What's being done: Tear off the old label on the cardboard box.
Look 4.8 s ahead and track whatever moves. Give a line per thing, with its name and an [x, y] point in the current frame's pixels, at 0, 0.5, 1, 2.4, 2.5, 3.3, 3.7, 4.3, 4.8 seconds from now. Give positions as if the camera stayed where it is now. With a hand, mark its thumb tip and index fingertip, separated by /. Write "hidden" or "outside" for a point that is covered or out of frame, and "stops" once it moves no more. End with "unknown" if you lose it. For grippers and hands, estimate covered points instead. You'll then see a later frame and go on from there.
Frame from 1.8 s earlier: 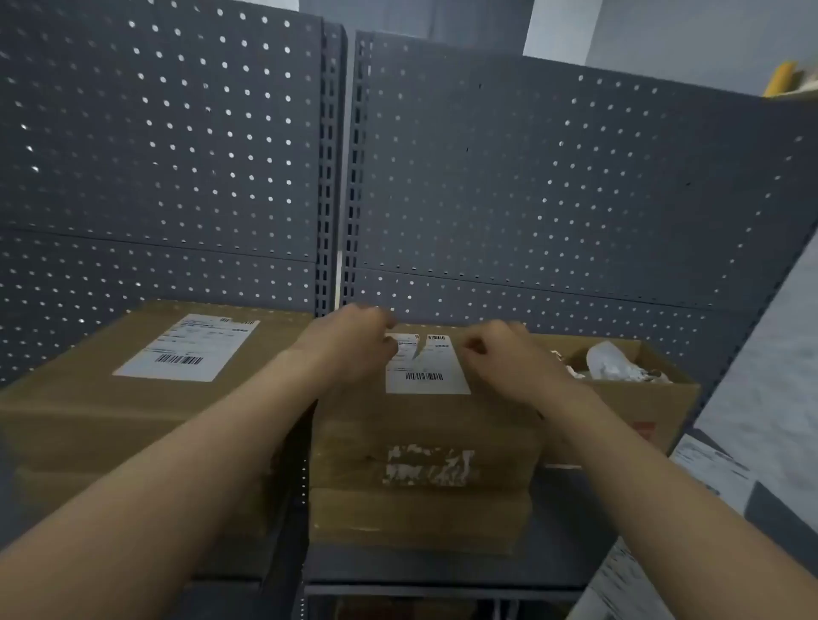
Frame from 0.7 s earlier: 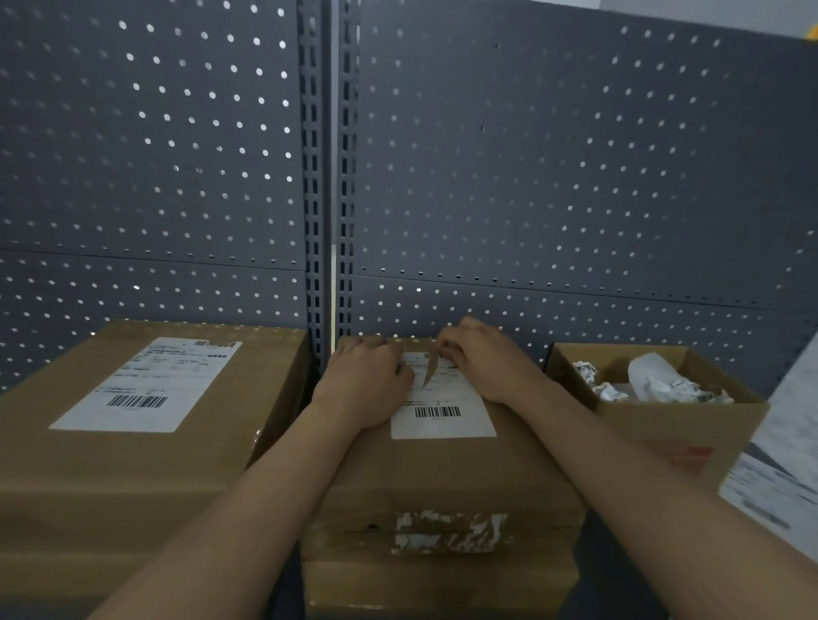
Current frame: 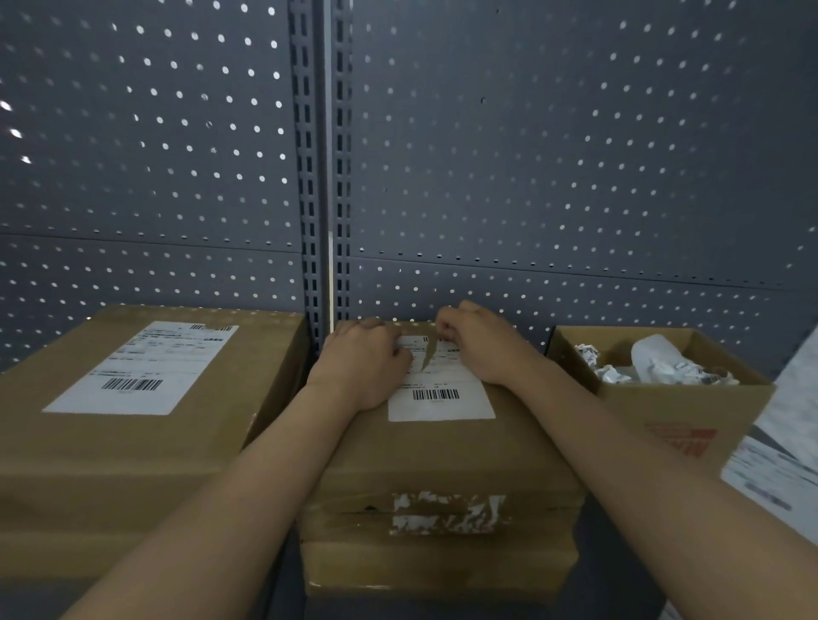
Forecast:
torn white shipping label pieces: [463, 378] [463, 378] [463, 378] [463, 378] [463, 378] [463, 360] stops
right hand: [455, 330]/[446, 338] [439, 329]/[437, 331] [448, 332]/[441, 337] [442, 325]/[443, 336] [440, 326]/[440, 334] [456, 315]/[449, 325] [458, 320]/[447, 312] [455, 326]/[451, 333] [466, 315]/[453, 282]

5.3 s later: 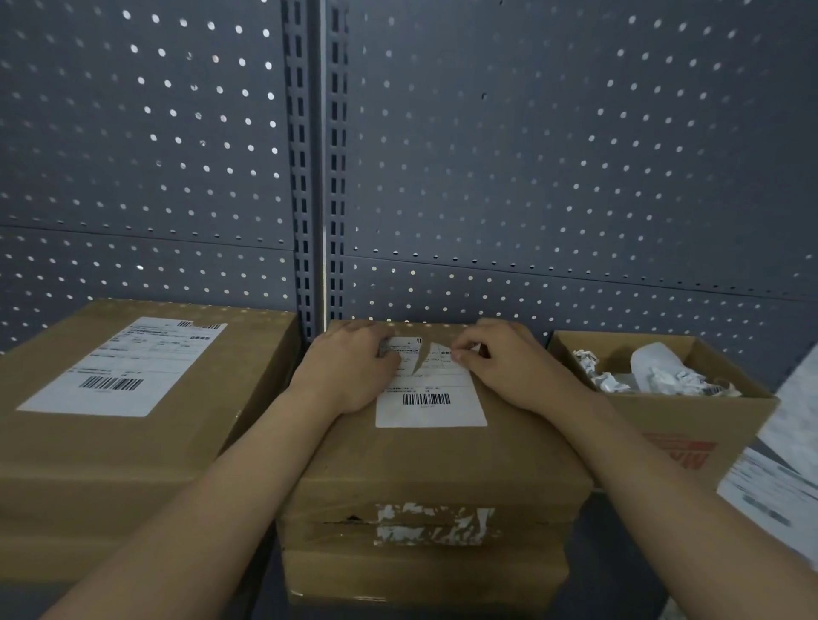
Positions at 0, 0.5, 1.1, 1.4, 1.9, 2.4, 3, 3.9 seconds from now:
torn white shipping label pieces: [458, 364] [462, 363] [470, 363] [473, 364] [484, 358] [477, 376] [487, 392] [503, 353]
right hand: [452, 347]/[448, 351] [461, 342]/[456, 353] [471, 330]/[470, 341] [475, 325]/[475, 336] [456, 374]/[482, 352] [476, 349]/[468, 350] [457, 406]/[456, 394] [484, 355]/[481, 361]

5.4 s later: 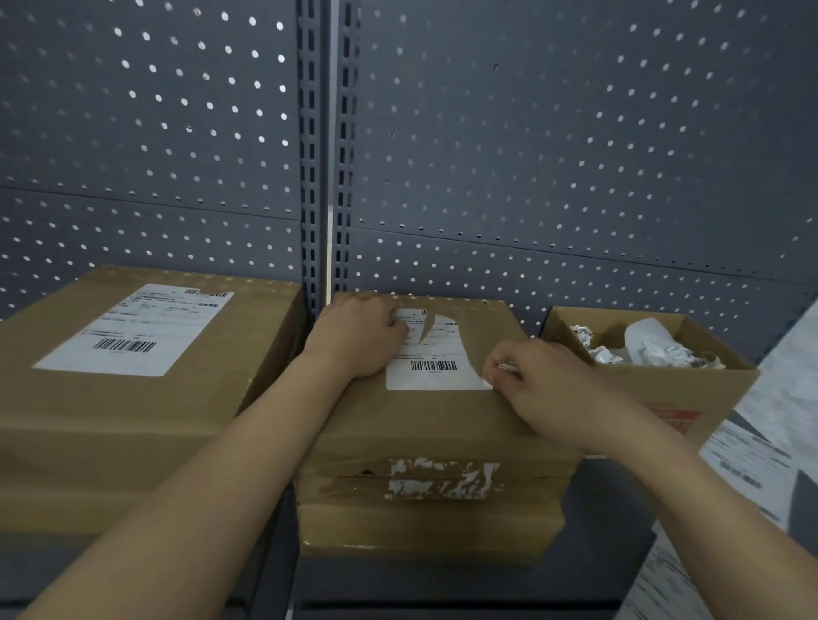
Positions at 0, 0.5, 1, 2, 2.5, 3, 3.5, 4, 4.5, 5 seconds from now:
torn white shipping label pieces: [506, 368] [517, 371] [481, 338] [517, 363] [500, 362] [519, 347] [492, 360] [505, 358] [495, 358] [484, 363]
left hand: [399, 317]/[394, 309] [398, 318]/[391, 320] [393, 341]/[386, 334] [387, 339]/[383, 332] [380, 336]/[374, 326] [375, 339]/[381, 328] [376, 338]/[378, 328] [379, 338]/[380, 328] [379, 337]/[380, 336] [380, 337]/[380, 335]
right hand: [488, 363]/[476, 379] [482, 375]/[483, 386] [469, 321]/[485, 359] [485, 366]/[483, 379] [487, 370]/[508, 386] [489, 347]/[504, 361] [479, 368]/[506, 383] [463, 373]/[504, 383] [480, 373]/[496, 391] [471, 367]/[482, 395]

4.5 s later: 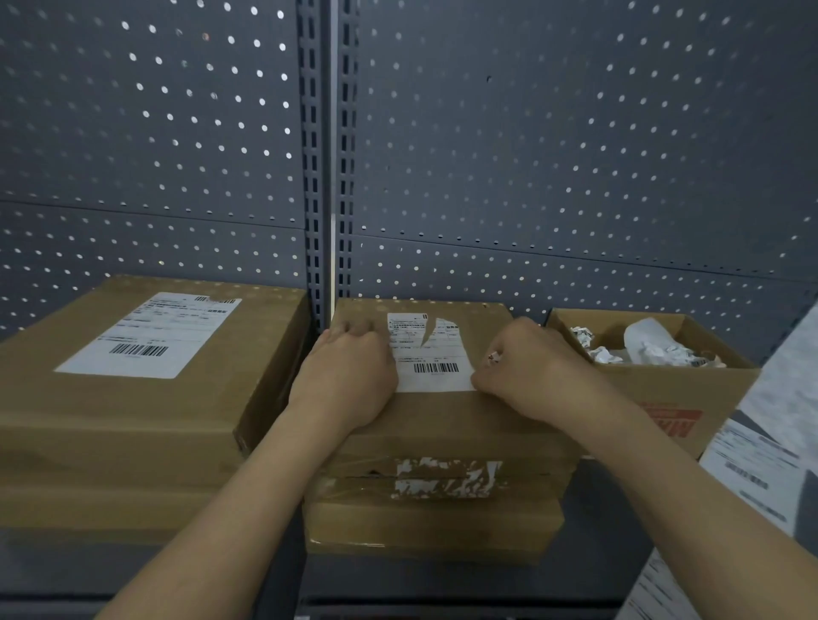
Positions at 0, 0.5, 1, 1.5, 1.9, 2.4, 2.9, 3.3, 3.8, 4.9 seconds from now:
torn white shipping label pieces: [492, 358] [482, 363] [517, 317] [513, 324] [462, 307] hidden hidden hidden hidden hidden
left hand: [381, 339]/[382, 339] [382, 339]/[382, 338] [380, 339]/[382, 334] [384, 338]/[384, 337] [383, 339]/[385, 334] [384, 341]/[387, 340] [386, 340]/[387, 335] [384, 340]/[391, 332] [388, 335]/[394, 325] [385, 340]/[388, 332]
right hand: [478, 373]/[493, 390] [469, 368]/[480, 394] [464, 310]/[498, 335] [497, 321]/[474, 318] [442, 307]/[438, 313] [441, 309]/[440, 322] [440, 309]/[436, 323] [440, 308]/[435, 321] [444, 307]/[440, 320] [449, 317]/[429, 315]

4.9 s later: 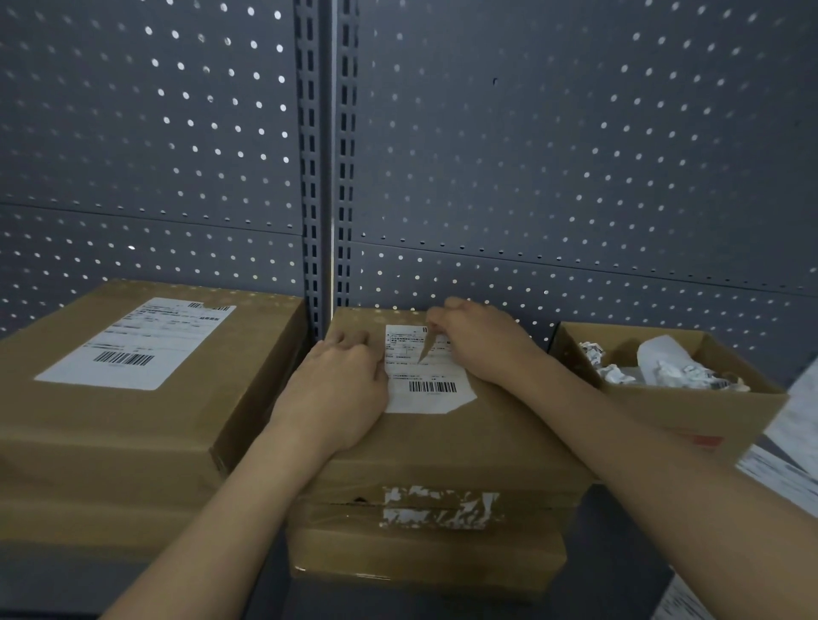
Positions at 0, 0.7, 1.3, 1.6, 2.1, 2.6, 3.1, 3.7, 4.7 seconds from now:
torn white shipping label pieces: hidden hidden hidden hidden hidden hidden [466, 333] [456, 329] [462, 351]
right hand: [450, 329]/[429, 327] [448, 328]/[440, 337] [437, 328]/[436, 334] [435, 325]/[440, 334] [439, 321]/[435, 320] [448, 318]/[449, 330] [434, 335]/[432, 342] [443, 326]/[447, 341] [427, 359]/[424, 358]

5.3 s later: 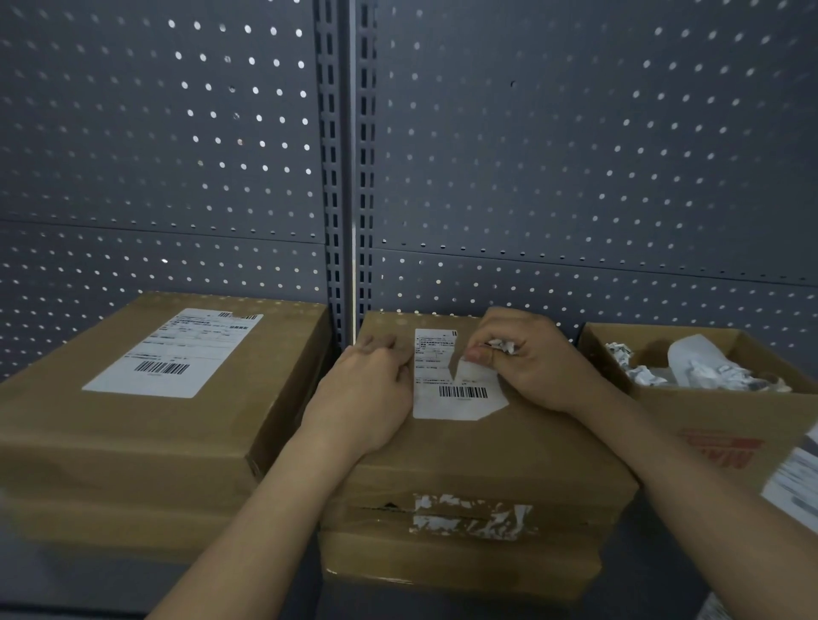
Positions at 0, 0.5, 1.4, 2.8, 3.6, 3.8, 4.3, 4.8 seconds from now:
torn white shipping label pieces: [483, 366] [485, 373] [491, 374] [525, 375] [495, 409] [491, 413] [487, 404] [480, 376]
left hand: [405, 354]/[421, 337] [405, 356]/[421, 337] [401, 358]/[415, 336] [395, 361]/[398, 379] [383, 377]/[392, 356] [383, 378]/[392, 361] stops
right hand: [464, 350]/[463, 357] [479, 332]/[476, 345] [459, 399]/[451, 366] [488, 373]/[476, 376] [477, 409]/[469, 417] [478, 409]/[474, 422] [479, 401]/[469, 417] [455, 384]/[432, 382]

